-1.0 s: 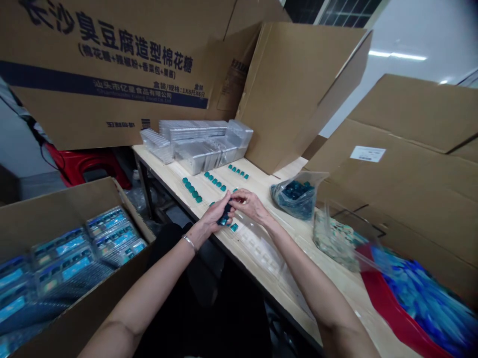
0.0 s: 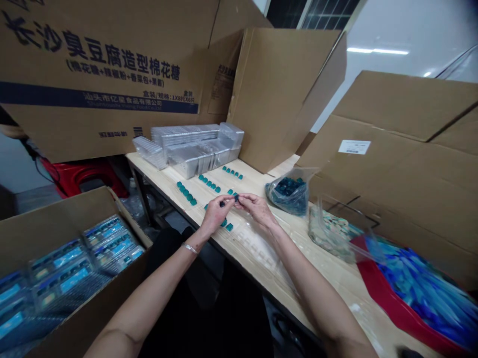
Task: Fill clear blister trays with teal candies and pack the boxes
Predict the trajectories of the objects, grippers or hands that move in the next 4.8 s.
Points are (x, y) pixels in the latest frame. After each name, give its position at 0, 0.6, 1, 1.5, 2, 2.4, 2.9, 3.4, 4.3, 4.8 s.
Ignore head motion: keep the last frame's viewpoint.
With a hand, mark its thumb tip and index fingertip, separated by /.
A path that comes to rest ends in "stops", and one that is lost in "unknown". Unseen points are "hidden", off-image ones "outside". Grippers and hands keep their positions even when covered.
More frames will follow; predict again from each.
teal candy: hidden hidden hidden hidden hidden hidden (237, 208) (243, 207) (248, 204) (247, 206)
handful of teal candies: (223, 204) (225, 205) (225, 209) (213, 206) (206, 225) (215, 213) (222, 212) (230, 213) (235, 210) (234, 210)
left hand: (234, 201)/(235, 198) (232, 203)/(237, 199) (235, 204)/(239, 200) (224, 203)/(225, 202) (217, 202)/(221, 205) (218, 199)/(220, 199) (226, 198)/(225, 199) (234, 196)/(236, 200) (250, 208)/(247, 205) (246, 210)/(243, 209)
right hand: (239, 199)/(237, 196) (239, 202)/(237, 199) (240, 203)/(239, 200) (245, 196)/(244, 194) (242, 201)/(237, 204) (233, 204)/(231, 201) (234, 213)/(234, 209) (248, 208)/(247, 204) stops

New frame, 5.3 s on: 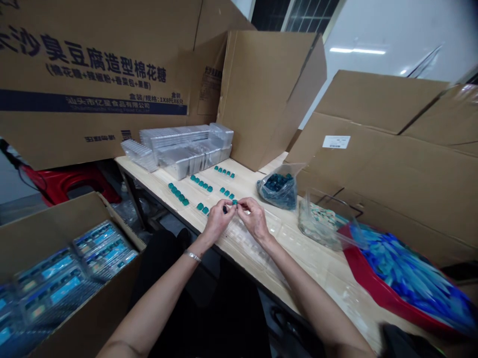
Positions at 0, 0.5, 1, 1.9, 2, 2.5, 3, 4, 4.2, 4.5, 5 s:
teal candy: hidden hidden hidden (213, 212) (218, 209) (234, 203) (236, 202) (242, 207) (245, 201) (240, 202) (241, 202)
handful of teal candies: (225, 209) (225, 212) (208, 221) (214, 208) (213, 209) (220, 210) (222, 211) (226, 216) (221, 215) (213, 214) (215, 215)
left hand: (234, 208)/(233, 204) (233, 212)/(234, 207) (219, 204)/(220, 205) (216, 197)/(215, 198) (214, 196)/(215, 198) (232, 204)/(233, 206) (235, 208)/(234, 210) (237, 217)/(237, 213) (233, 212)/(233, 214) (226, 209)/(228, 212) (217, 203)/(218, 203)
right hand: (239, 207)/(236, 205) (237, 208)/(235, 205) (241, 197)/(237, 197) (216, 217)/(213, 214) (221, 211)/(221, 209) (237, 205)/(236, 203) (239, 205)/(238, 205) (244, 207)/(244, 204) (246, 199)/(245, 198) (241, 201)/(239, 201) (236, 204)/(235, 201)

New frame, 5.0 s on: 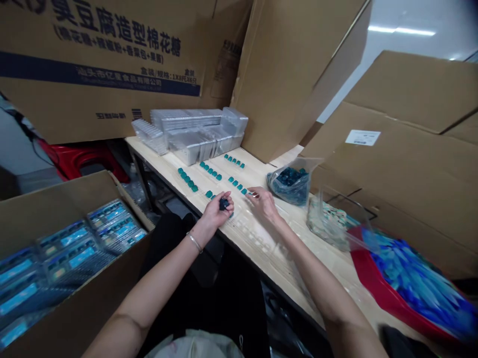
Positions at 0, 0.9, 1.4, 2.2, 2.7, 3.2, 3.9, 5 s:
teal candy: hidden (264, 207) (269, 209) (264, 219) (261, 201) stops
teal candy: hidden hidden hidden hidden hidden hidden (250, 218) (270, 221)
handful of teal candies: (223, 204) (250, 212) (253, 213) (249, 220) (239, 227) (240, 218) (248, 223) (263, 226)
left hand: (226, 192)/(228, 192) (264, 208)/(262, 203) (270, 212)/(264, 211) (267, 221)/(260, 224) (251, 213)/(253, 215) (237, 204)/(244, 205) (248, 205)/(258, 208) (273, 227)/(276, 220)
right hand: (246, 195)/(244, 191) (268, 209)/(265, 204) (274, 213)/(270, 207) (268, 222)/(264, 218) (264, 200)/(260, 200) (261, 202)/(258, 199) (255, 222)/(250, 217) (276, 221)/(274, 216)

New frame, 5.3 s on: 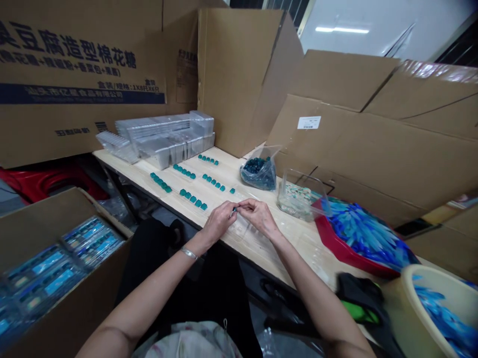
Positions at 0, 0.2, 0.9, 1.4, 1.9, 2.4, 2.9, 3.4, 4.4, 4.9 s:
teal candy: (235, 209) (236, 209) (242, 195) (236, 192) stops
teal candy: hidden hidden hidden hidden hidden hidden (225, 201) (230, 206) (242, 194) (242, 195)
handful of teal candies: (229, 212) (228, 213) (218, 210) (211, 212) (211, 212) (209, 208) (215, 216) (216, 210) (214, 212) (216, 214)
left hand: (235, 213)/(241, 208) (234, 213)/(240, 207) (230, 208)/(230, 207) (218, 201)/(221, 201) (216, 201)/(219, 202) (206, 195)/(213, 197) (221, 202)/(222, 202) (228, 205)/(227, 207) (212, 198)/(221, 199) (214, 197)/(224, 199)
right hand: (237, 209)/(237, 206) (238, 211)/(237, 207) (243, 195)/(241, 196) (240, 194)/(235, 195) (238, 191)/(233, 192) (224, 200)/(221, 197) (227, 205)/(228, 198) (231, 210)/(227, 206) (239, 197)/(239, 194) (219, 217)/(217, 214)

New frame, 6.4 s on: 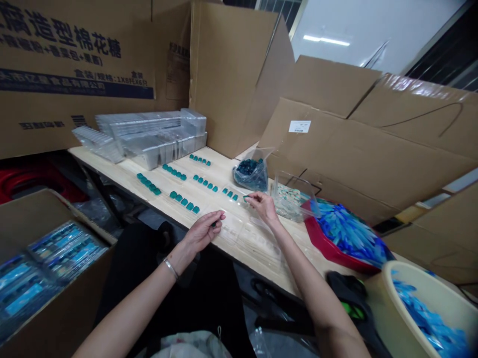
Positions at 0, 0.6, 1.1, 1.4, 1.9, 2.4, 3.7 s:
teal candy: (214, 224) (212, 219) (215, 221) (223, 218) (232, 219) (246, 201) (247, 204)
left hand: (223, 215)/(225, 213) (212, 207)/(219, 208) (212, 205)/(223, 207) (221, 210)/(230, 211) (232, 221)/(233, 216) (235, 215)/(243, 212) (247, 201)/(244, 201)
right hand: (244, 200)/(245, 199) (238, 200)/(240, 200) (215, 224)/(207, 219) (225, 219)/(225, 215) (236, 220)/(236, 216) (247, 200)/(245, 200) (248, 203)/(243, 205)

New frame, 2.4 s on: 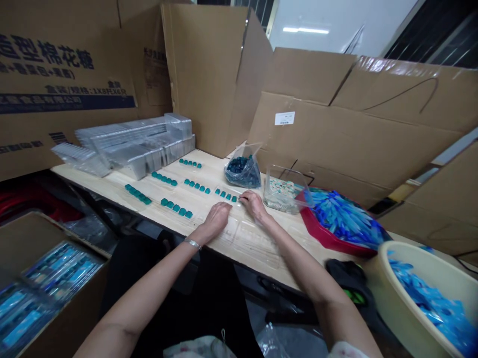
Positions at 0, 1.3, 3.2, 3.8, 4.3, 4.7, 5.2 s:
handful of teal candies: hidden hidden (247, 161) (249, 212) (219, 218) (203, 224) (204, 218)
teal candy: hidden hidden hidden (259, 212) (236, 209) (217, 210) (216, 212)
left hand: (229, 215)/(235, 211) (240, 199)/(237, 200) (252, 150)/(248, 155) (246, 203)/(253, 206) (220, 207)/(223, 210) (208, 210)/(210, 212) (216, 214)/(215, 212)
right hand: (241, 198)/(238, 199) (242, 201)/(238, 204) (294, 256)/(289, 247) (261, 216)/(260, 211) (240, 210)/(244, 207) (221, 210)/(219, 204) (219, 213)/(215, 214)

